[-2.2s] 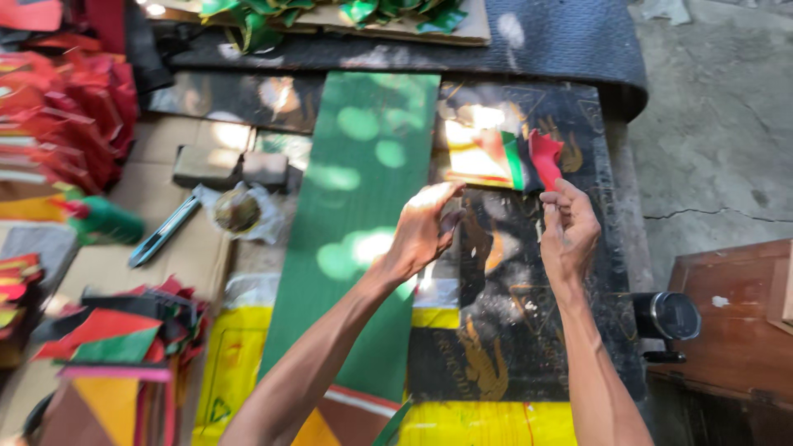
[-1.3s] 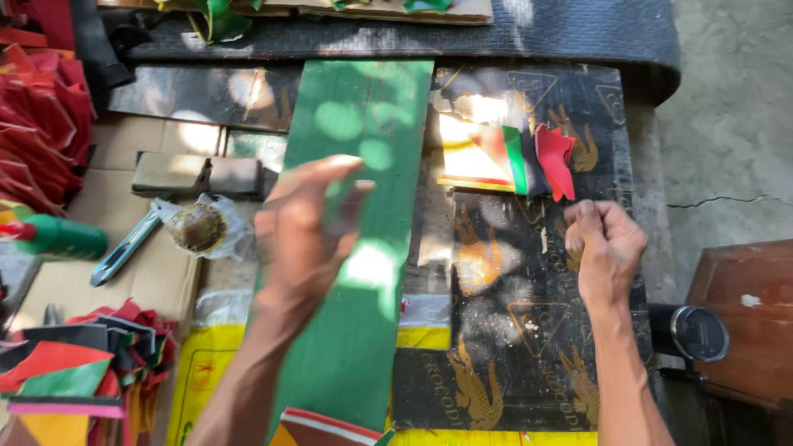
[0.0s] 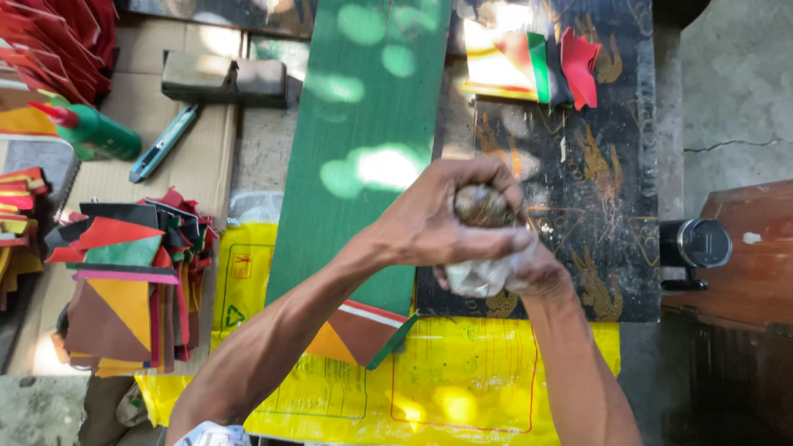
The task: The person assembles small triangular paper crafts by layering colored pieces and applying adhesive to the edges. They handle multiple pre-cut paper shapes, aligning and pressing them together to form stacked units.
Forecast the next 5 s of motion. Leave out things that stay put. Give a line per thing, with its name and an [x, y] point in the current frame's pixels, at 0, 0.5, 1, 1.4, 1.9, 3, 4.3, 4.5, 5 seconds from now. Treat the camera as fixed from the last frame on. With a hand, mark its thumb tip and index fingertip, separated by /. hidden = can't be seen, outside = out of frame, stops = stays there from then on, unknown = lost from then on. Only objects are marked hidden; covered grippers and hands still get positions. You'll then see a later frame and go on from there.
small glass glue jar: [493, 258] [495, 214] [541, 234] [533, 231] stops
crusty jar lid with plastic wrap: [483, 211] [379, 122] [369, 193] [366, 201] stops
yellow and brown patchwork piece with green edge: [506, 64] [506, 64] [506, 64] [506, 64] [534, 65] [523, 112] [426, 188] stops
left hand: [515, 245]/[513, 213] [425, 115]/[410, 99] [379, 205]/[373, 171] [469, 115]/[465, 89] [499, 68]/[492, 61] [466, 128]/[467, 99] [439, 217]/[430, 202] stops
right hand: [494, 285]/[453, 230] [457, 238]/[490, 201] [502, 241]/[545, 211] [539, 283]/[587, 217] [588, 102]/[600, 64] [550, 150]/[572, 113] [565, 266]/[542, 248] [564, 263]/[535, 244] [570, 261]/[540, 251]

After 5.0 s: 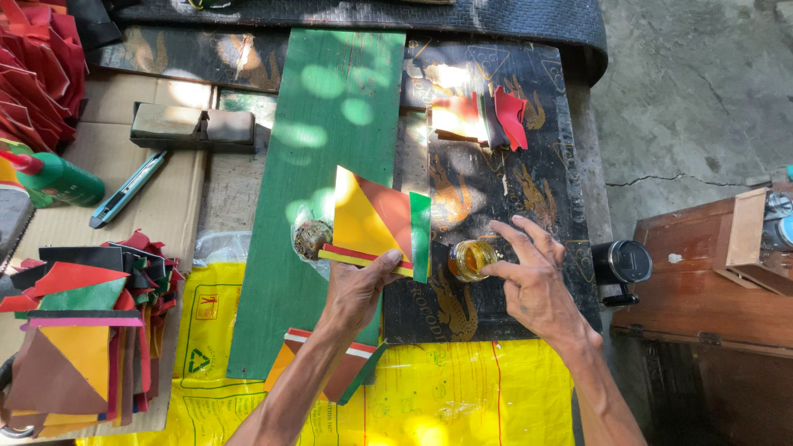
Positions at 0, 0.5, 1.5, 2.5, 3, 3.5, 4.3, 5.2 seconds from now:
yellow and brown patchwork piece with green edge: [378, 225] [404, 241] [390, 228] [385, 222] [375, 217] [377, 217] [404, 234] [297, 139]
left hand: [396, 252]/[386, 238] [422, 275]/[412, 244] [413, 259]/[403, 235] [411, 249]/[398, 229] [403, 247]/[391, 235] [404, 247]/[388, 230] [422, 266]/[410, 236] [304, 162]/[305, 153]
right hand: [513, 280]/[487, 274] [472, 260]/[474, 216] [457, 288]/[457, 242] [449, 295]/[449, 250] [445, 294]/[448, 261] [455, 294]/[449, 247] [471, 275]/[462, 219] [505, 278]/[486, 266]

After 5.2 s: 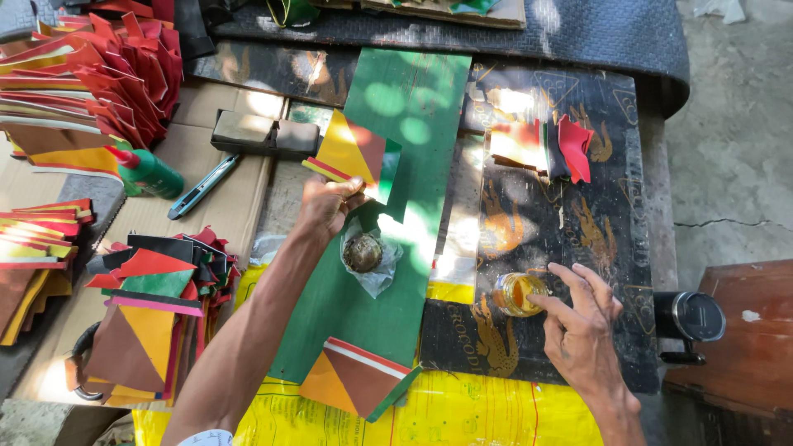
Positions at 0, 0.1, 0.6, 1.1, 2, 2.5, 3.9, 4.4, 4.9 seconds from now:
crusty jar lid with plastic wrap: [362, 254] [362, 254] [362, 254] [362, 254] [584, 350] [565, 332] hidden hidden [564, 333]
yellow and brown patchwork piece with green edge: [354, 156] [357, 149] [355, 137] [351, 137] [324, 248] [325, 249] stops
tapered black strip: [555, 151] [555, 151] [555, 151] [555, 151] [555, 151] [555, 151] [555, 151] [570, 139] [522, 222]
left hand: [359, 177]/[360, 169] [360, 170]/[359, 161] [357, 157]/[362, 151] [353, 155]/[358, 149] [315, 278]/[323, 273] [318, 282]/[327, 283] [560, 157]/[553, 163] [572, 158]/[564, 170] [507, 240]/[507, 208]
right hand: [554, 314]/[534, 299] [553, 318]/[532, 301] [553, 321]/[529, 307] [553, 306]/[533, 300] [581, 358]/[654, 335] [573, 334]/[576, 309] [563, 323]/[542, 305] [562, 325]/[542, 309] [583, 308]/[564, 298]

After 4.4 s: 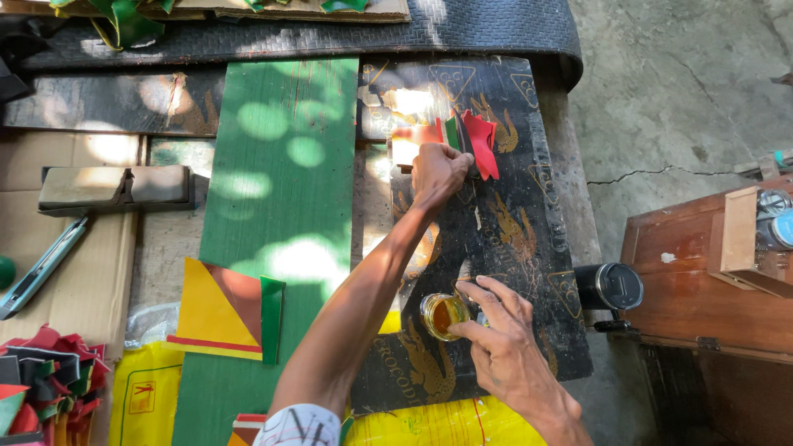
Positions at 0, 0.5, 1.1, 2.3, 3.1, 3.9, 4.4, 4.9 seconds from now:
tapered black strip: [463, 136] [418, 240] [391, 356] [386, 347] [382, 343] [379, 343] [366, 330] [358, 320]
left hand: [471, 154]/[465, 167] [405, 268]/[402, 229] [375, 413]/[384, 337] [371, 404]/[379, 326] [365, 404]/[373, 326] [361, 404]/[369, 326] [352, 396]/[354, 316] [348, 382]/[344, 304]
right hand: [478, 341]/[456, 329] [490, 330]/[468, 324] [405, 358]/[411, 301] [394, 403]/[394, 344] [398, 395]/[405, 331] [386, 404]/[389, 338] [376, 423]/[381, 361] [393, 442]/[378, 398]

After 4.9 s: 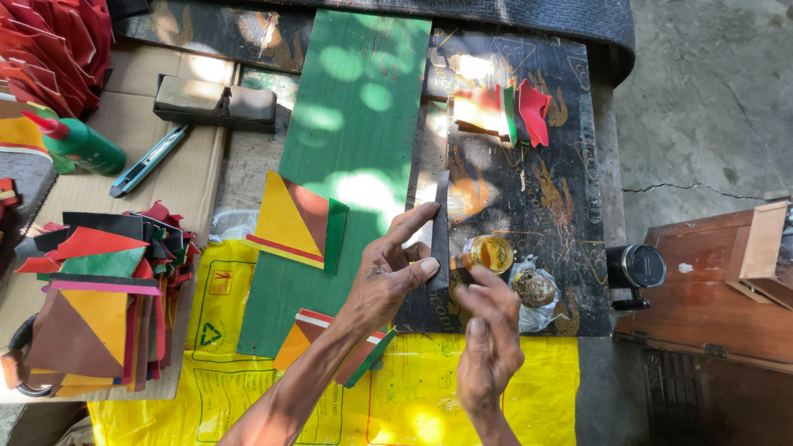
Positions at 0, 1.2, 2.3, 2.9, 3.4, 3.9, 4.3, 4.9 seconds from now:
tapered black strip: [440, 233] [436, 230] [437, 219] [409, 250] [379, 233] [402, 254] [412, 257] [421, 264]
left hand: [439, 268]/[438, 209] [437, 265]/[430, 205] [425, 240]/[420, 223] [412, 248]/[388, 199] [382, 236]/[361, 199] [405, 257]/[408, 228] [414, 266]/[418, 232] [420, 273]/[427, 234]
right hand: [476, 316]/[464, 283] [459, 320]/[457, 287] [523, 276]/[496, 247] [534, 264]/[511, 257] [527, 273]/[498, 248] [529, 269]/[502, 258] [512, 279]/[503, 260] [519, 277]/[510, 260]

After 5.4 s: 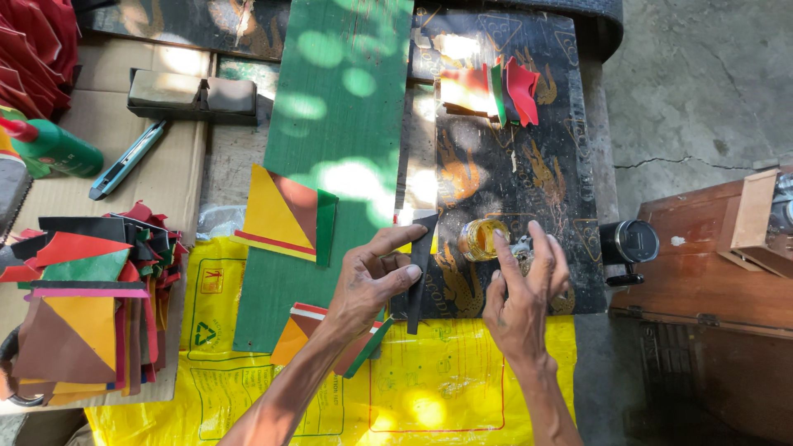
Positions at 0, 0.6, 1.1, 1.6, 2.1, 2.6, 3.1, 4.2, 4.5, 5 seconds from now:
tapered black strip: [419, 265] [436, 276] [443, 284] [445, 283] [443, 282] [439, 277] [438, 277] [434, 257] [435, 257] [426, 253]
left hand: [419, 273]/[422, 232] [432, 285]/[438, 242] [440, 295]/[446, 250] [441, 294]/[448, 251] [440, 292]/[445, 247] [435, 287]/[441, 239] [434, 286]/[440, 240] [432, 278]/[433, 227] [433, 276]/[433, 225] [426, 272]/[424, 220]
right hand: [499, 278]/[495, 239] [477, 294]/[480, 257] [469, 291]/[469, 233] [472, 291]/[472, 231] [468, 294]/[470, 241] [458, 306]/[456, 257] [460, 303]/[455, 261] [450, 319]/[448, 264] [452, 316]/[446, 269] [448, 325]/[443, 288]

